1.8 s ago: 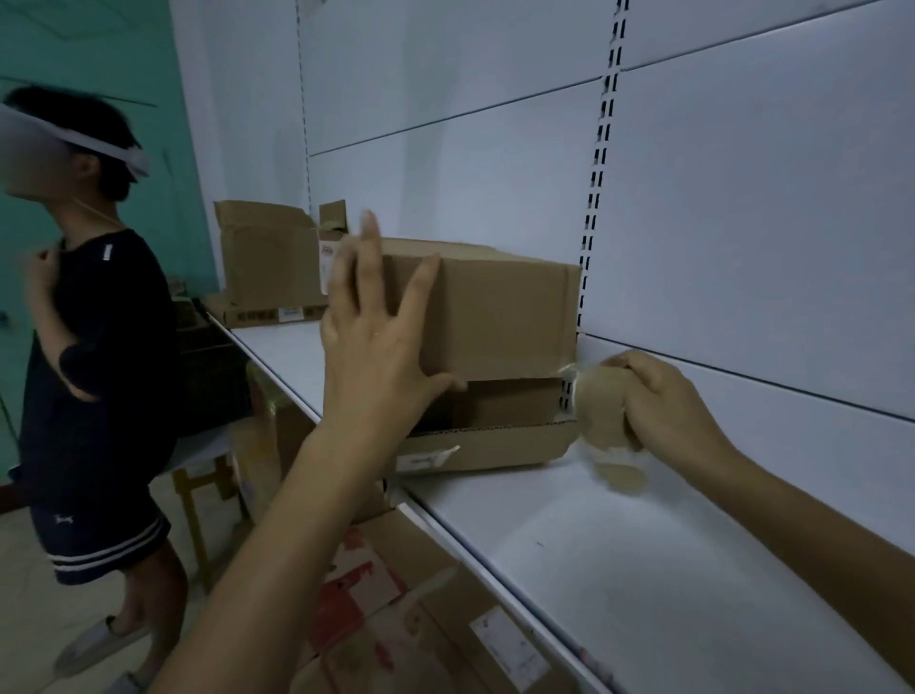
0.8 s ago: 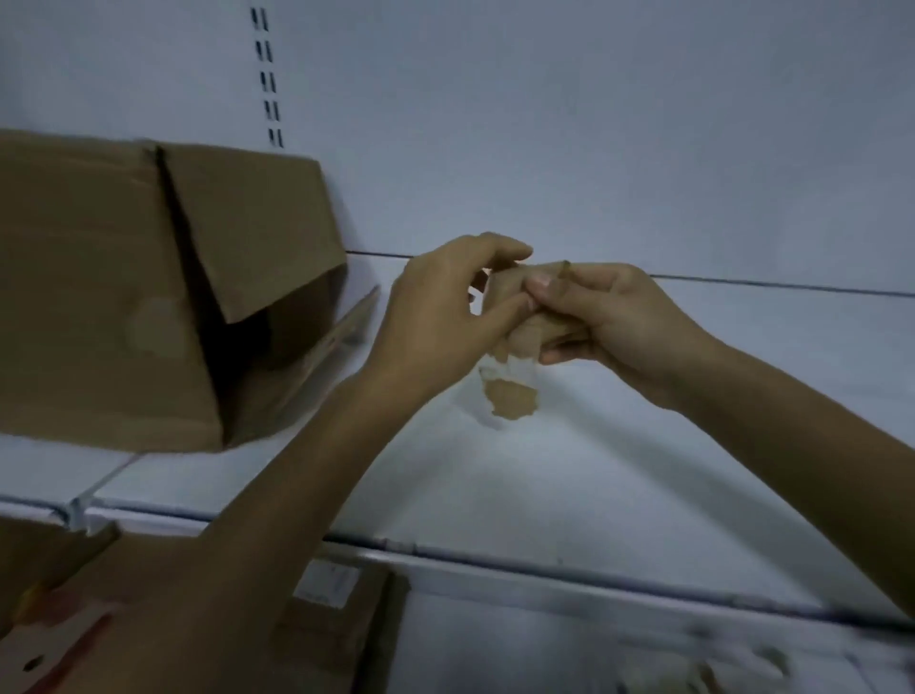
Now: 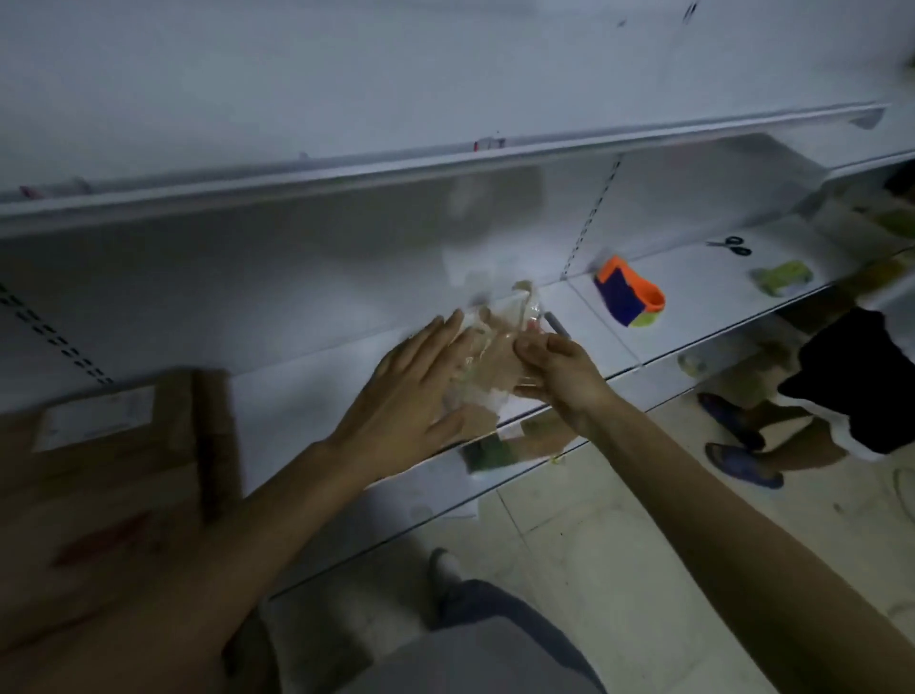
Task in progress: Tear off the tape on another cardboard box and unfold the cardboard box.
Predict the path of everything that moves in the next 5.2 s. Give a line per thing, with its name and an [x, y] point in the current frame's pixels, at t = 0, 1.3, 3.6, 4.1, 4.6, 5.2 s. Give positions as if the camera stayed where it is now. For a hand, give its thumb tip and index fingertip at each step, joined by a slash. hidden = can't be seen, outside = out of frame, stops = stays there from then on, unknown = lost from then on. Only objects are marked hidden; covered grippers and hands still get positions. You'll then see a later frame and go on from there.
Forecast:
right hand: [518, 344]/[506, 338] [168, 184]/outside unknown

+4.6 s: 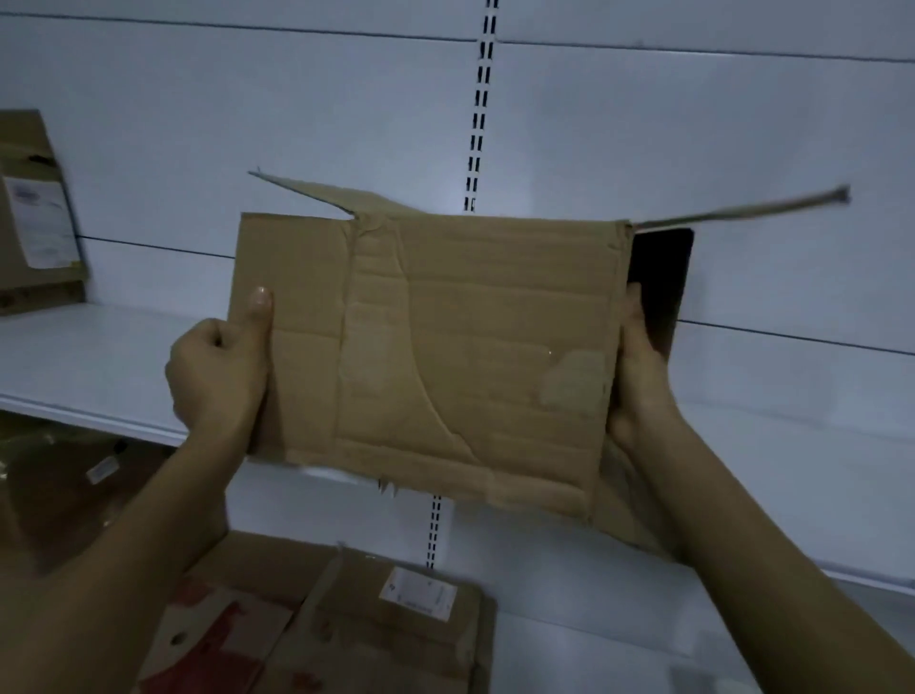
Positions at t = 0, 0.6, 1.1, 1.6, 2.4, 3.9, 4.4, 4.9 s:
plain brown cardboard box: [479, 361] [442, 455] [409, 520] [437, 472] [405, 549] hidden hidden outside
left hand: [249, 290]/[238, 361] [530, 298]/[508, 253] [493, 431]/[472, 394] [507, 340]/[487, 311] [503, 395]/[477, 382] unknown
right hand: [615, 300]/[579, 329] [626, 420]/[632, 466] [559, 377]/[568, 402] [576, 354]/[580, 381] [591, 381]/[561, 425] unknown

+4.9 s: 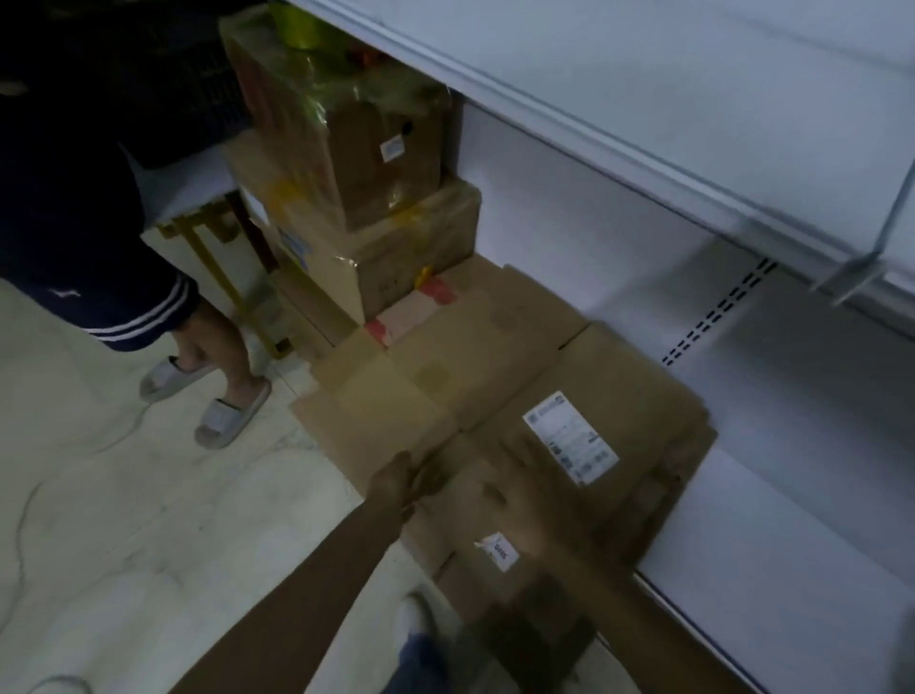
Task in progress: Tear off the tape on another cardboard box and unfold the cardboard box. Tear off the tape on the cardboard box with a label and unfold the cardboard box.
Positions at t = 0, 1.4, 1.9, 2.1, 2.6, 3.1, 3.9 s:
plain brown cardboard box: [503, 436] [388, 213] stops
left hand: [405, 456]/[413, 468] [210, 259]/[193, 180] outside outside outside outside outside
right hand: [480, 485]/[489, 441] [201, 281]/[223, 213] outside outside outside outside outside

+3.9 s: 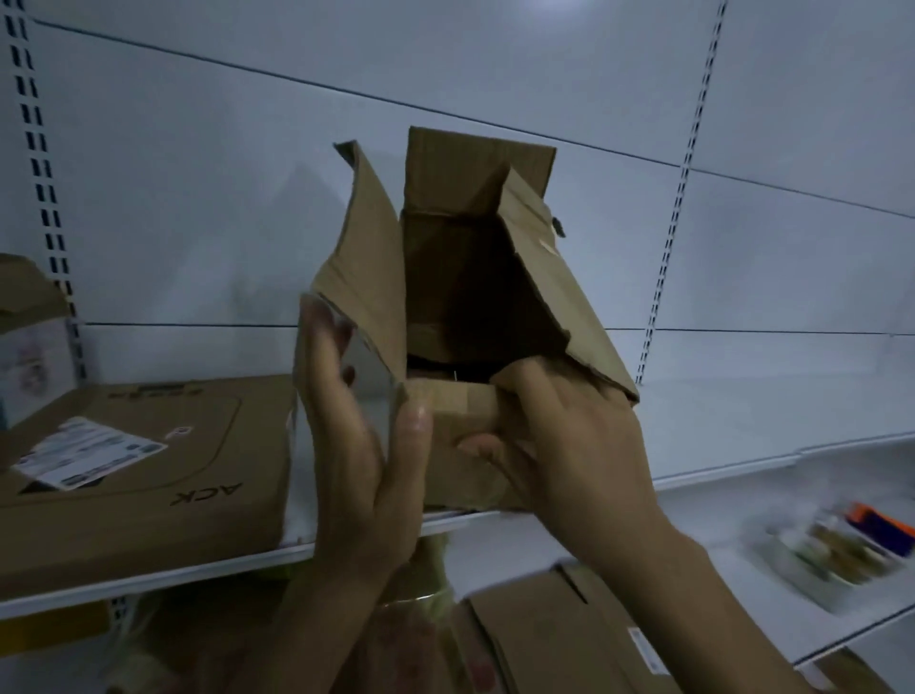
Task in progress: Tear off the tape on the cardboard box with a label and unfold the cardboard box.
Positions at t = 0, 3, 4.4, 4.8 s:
cardboard box with white shipping label: [465, 336] [483, 416] [428, 394] [435, 380]
long strip of clear packing tape: hidden [629, 416] [612, 407] [662, 415]
right hand: [454, 431]/[499, 404] [607, 448]/[605, 472] [631, 409]/[611, 395] [687, 420]/[675, 411]

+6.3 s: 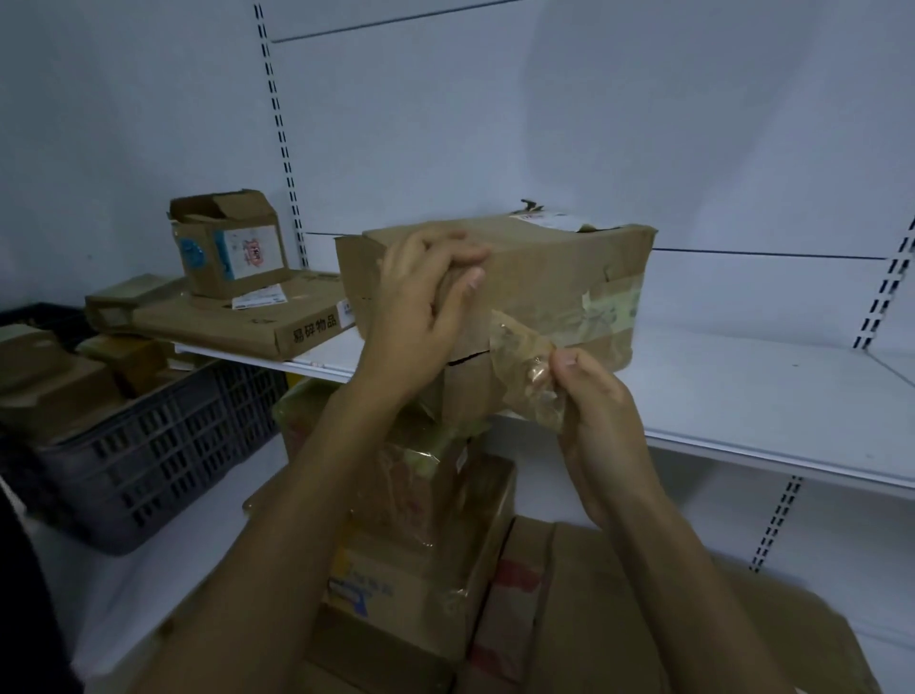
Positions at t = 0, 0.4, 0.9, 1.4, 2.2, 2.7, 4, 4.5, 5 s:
cardboard box with white shipping label: [508, 303] [516, 319] [525, 306] [526, 309] [546, 309] [542, 314] [555, 308] [555, 306] [566, 304]
long strip of clear packing tape: [532, 369] [607, 366] [735, 400] [653, 378] [719, 448] [687, 464] [722, 435] [706, 451] [686, 446]
left hand: [488, 275]/[485, 251] [439, 283]/[406, 240] [607, 262]/[595, 227] [622, 264]/[576, 248] [650, 272]/[576, 245] [675, 261]/[666, 252] [680, 270]/[658, 261] [671, 261]/[659, 262] [684, 273]/[657, 267]
right hand: [550, 351]/[520, 374] [675, 380]/[645, 385] [838, 405]/[772, 356] [638, 422]/[669, 461] outside/[884, 497] [708, 290]/[663, 374] outside [682, 293]/[662, 362] [699, 334]/[694, 378]

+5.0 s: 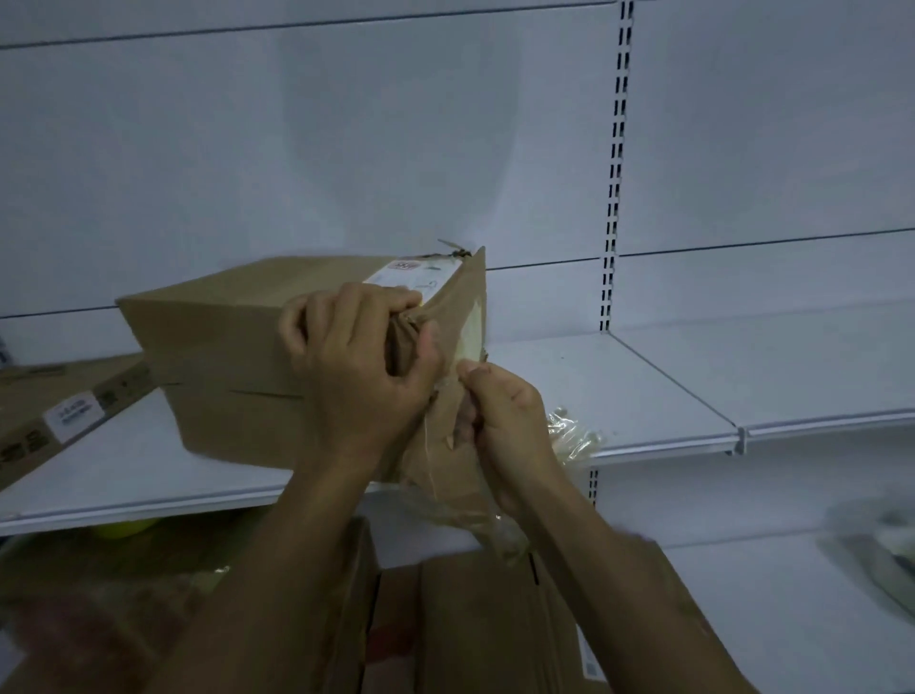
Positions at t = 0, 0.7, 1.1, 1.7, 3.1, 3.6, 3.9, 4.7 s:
cardboard box with white shipping label: [315, 365] [295, 367] [293, 368] [287, 363] [282, 364] [259, 309] [342, 243] [380, 315]
long strip of clear packing tape: [472, 479] [440, 485] [436, 522] [451, 504] [455, 497] [467, 471] [546, 487] [452, 408]
left hand: [422, 310]/[403, 306] [411, 305]/[386, 312] [423, 312]/[382, 314] [407, 310]/[380, 312] [405, 310]/[385, 312] [400, 355]/[366, 323] [354, 369]/[234, 320] [371, 219]/[369, 267]
right hand: [460, 363]/[463, 408] [440, 352]/[456, 396] [448, 342]/[449, 401] [437, 318]/[443, 360] [436, 321]/[438, 358] [429, 277]/[443, 315] [408, 284]/[418, 300] [356, 335]/[439, 356]

